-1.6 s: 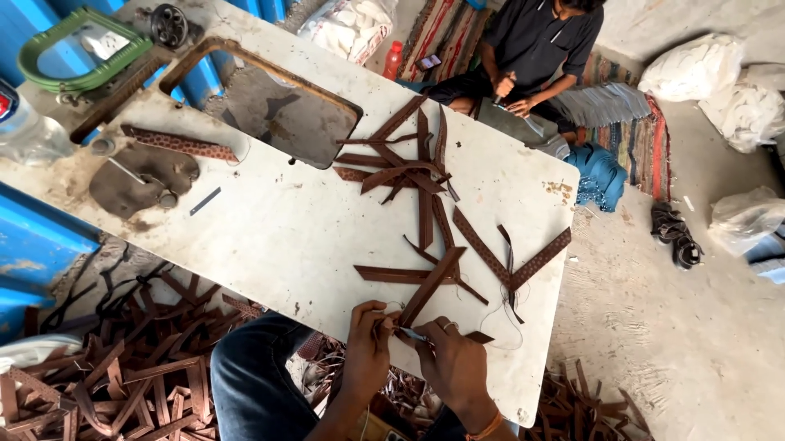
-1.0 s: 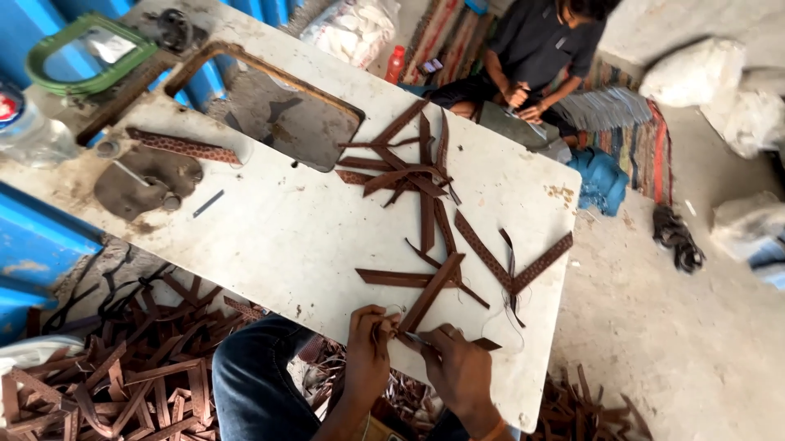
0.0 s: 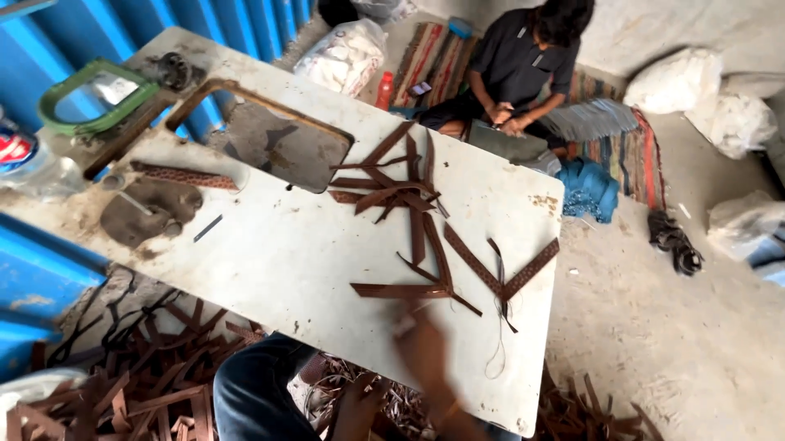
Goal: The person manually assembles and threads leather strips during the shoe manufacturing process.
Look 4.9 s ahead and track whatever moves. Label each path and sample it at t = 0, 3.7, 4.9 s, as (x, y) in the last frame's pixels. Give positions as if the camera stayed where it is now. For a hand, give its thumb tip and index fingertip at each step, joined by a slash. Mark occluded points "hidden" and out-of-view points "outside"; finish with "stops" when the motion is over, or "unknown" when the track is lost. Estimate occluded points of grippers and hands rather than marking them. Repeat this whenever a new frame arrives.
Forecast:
brown V-shaped leather strap: (442, 289) (395, 345) (393, 348)
small metal thread snips: (406, 322) (410, 347) (408, 345)
right hand: (390, 320)/(394, 301) (413, 353)/(406, 329) (419, 349)/(401, 318)

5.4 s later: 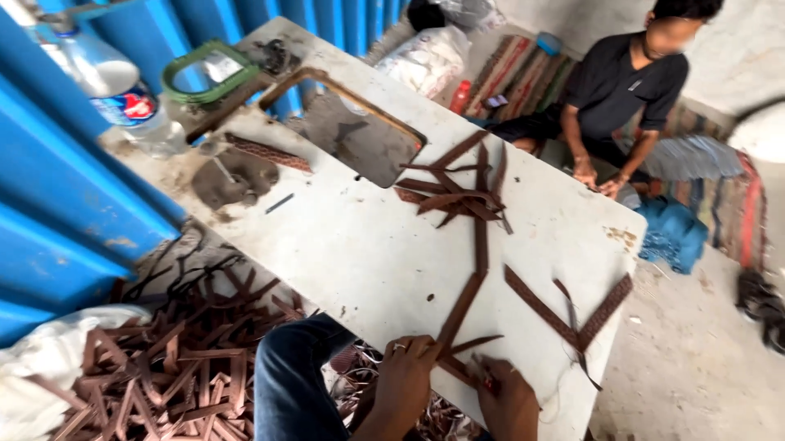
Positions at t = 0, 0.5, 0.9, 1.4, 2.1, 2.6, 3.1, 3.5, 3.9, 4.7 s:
small metal thread snips: (485, 377) (481, 355) (448, 375) (483, 377) (457, 361) (457, 363) (455, 358) (453, 358) (452, 363) (448, 363)
left hand: (425, 369)/(436, 347) (449, 365)/(441, 355) (448, 375)/(442, 350) (441, 352)/(437, 357) (436, 367)/(437, 354) (436, 359)/(431, 354) (435, 364)/(433, 355) (435, 362)/(433, 353) (430, 353)/(423, 352) (426, 354)/(422, 355)
right hand: (478, 374)/(486, 358) (476, 357)/(485, 346) (457, 383)/(451, 359) (465, 376)/(478, 348) (467, 370)/(461, 353) (466, 373)/(464, 357) (464, 367)/(458, 351) (460, 365)/(452, 348) (459, 370)/(456, 353) (456, 370)/(451, 354)

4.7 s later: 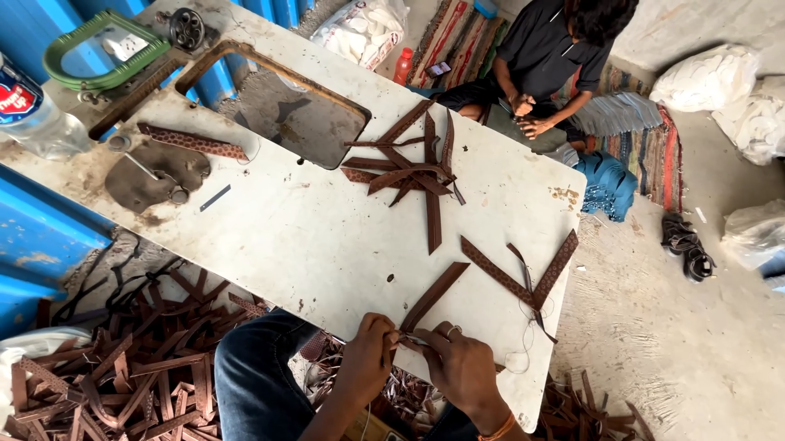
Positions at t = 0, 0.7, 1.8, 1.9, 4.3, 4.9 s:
brown patterned V-shaped leather strap: (536, 300) (536, 300) (536, 300) (536, 300) (492, 328) (429, 325)
small metal thread snips: (416, 341) (417, 343) (420, 338) (420, 335) (488, 346) (484, 372)
left hand: (394, 334)/(390, 335) (387, 333)/(390, 333) (388, 331)/(390, 330) (389, 331)/(390, 330) (414, 379)/(417, 369) (430, 341)/(434, 337)
right hand: (424, 346)/(418, 331) (420, 350)/(418, 332) (425, 342)/(425, 330) (423, 342)/(424, 330) (491, 343)/(493, 335) (472, 364)/(473, 356)

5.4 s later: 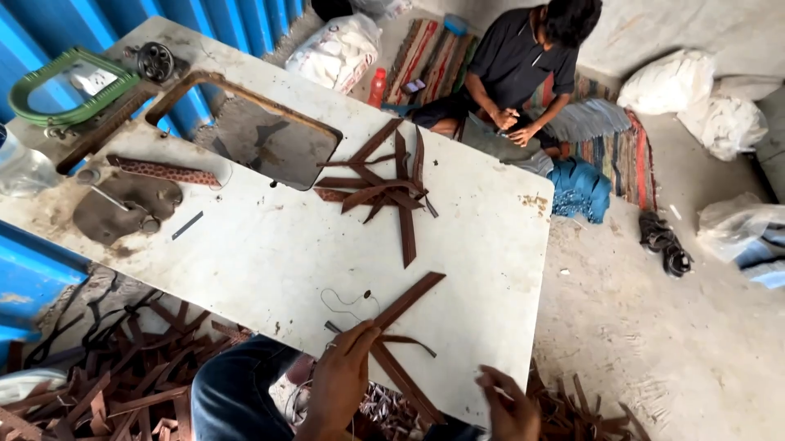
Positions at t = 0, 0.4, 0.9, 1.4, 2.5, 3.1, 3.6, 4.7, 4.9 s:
brown patterned V-shaped leather strap: (378, 333) (393, 346) stops
small metal thread snips: (500, 393) (444, 350) (426, 374) (418, 366) (413, 360) stops
left hand: (365, 353)/(376, 331) (393, 360)/(388, 350) (393, 345)/(387, 351) (393, 345)/(386, 349) (392, 345)/(388, 349) (391, 363)/(389, 356) (386, 344)/(386, 348) stops
right hand: (486, 378)/(485, 370) (436, 349)/(440, 340) (423, 377)/(426, 359) (418, 373)/(418, 348) (418, 369)/(413, 346) (419, 367)/(413, 351) (415, 367)/(411, 354) (415, 365)/(411, 349) (420, 367)/(412, 346)

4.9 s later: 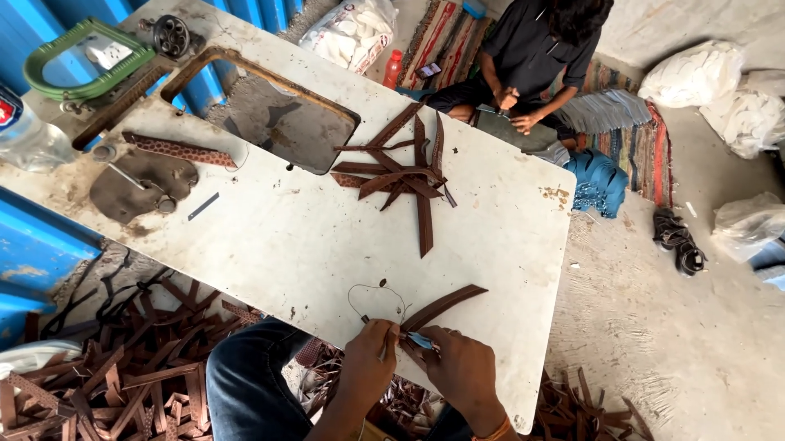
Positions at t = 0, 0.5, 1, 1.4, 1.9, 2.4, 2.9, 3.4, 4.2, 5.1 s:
small metal thread snips: (421, 341) (416, 337) (432, 351) (439, 353) (419, 343) (420, 341) (422, 338) (416, 340) (421, 345) (414, 337)
right hand: (429, 351)/(422, 330) (418, 345)/(421, 334) (425, 357)/(432, 329) (423, 354)/(437, 333) (416, 348)/(421, 334) (420, 347)/(427, 334) (422, 344)/(423, 332) (416, 346)/(420, 336) (415, 351)/(427, 330) (408, 339)/(412, 329)

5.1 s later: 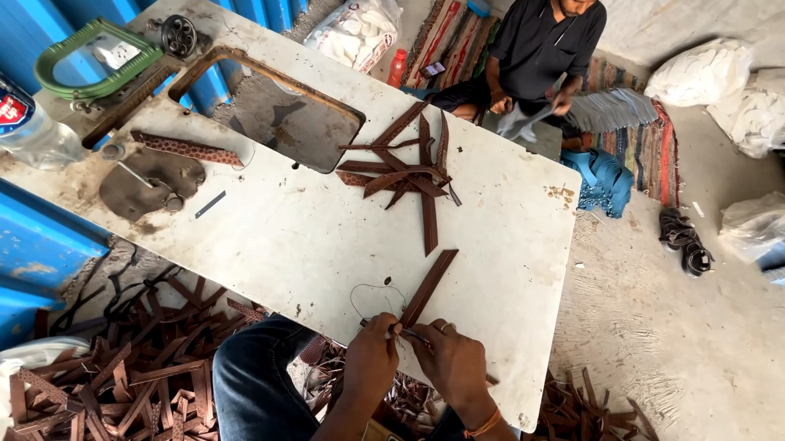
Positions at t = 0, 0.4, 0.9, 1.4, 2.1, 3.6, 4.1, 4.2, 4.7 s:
small metal thread snips: (417, 337) (414, 341) (409, 339) (408, 339) (410, 337) (500, 333) (484, 337) (481, 338) (467, 343)
bunch of brown leather straps: (406, 172) (406, 172) (406, 172) (406, 172) (406, 172) (406, 172) (424, 197) (425, 200) (421, 215)
left hand: (393, 333)/(390, 326) (383, 323)/(381, 323) (383, 322)/(381, 324) (384, 322)/(382, 325) (383, 319)/(384, 324) (401, 311)/(406, 316) (422, 235)/(405, 208) (422, 229)/(412, 223) (367, 211)/(358, 212)
right hand: (412, 338)/(415, 329) (411, 343)/(415, 332) (406, 343)/(412, 331) (407, 343)/(411, 333) (406, 341)/(414, 330) (484, 324)/(469, 322) unknown

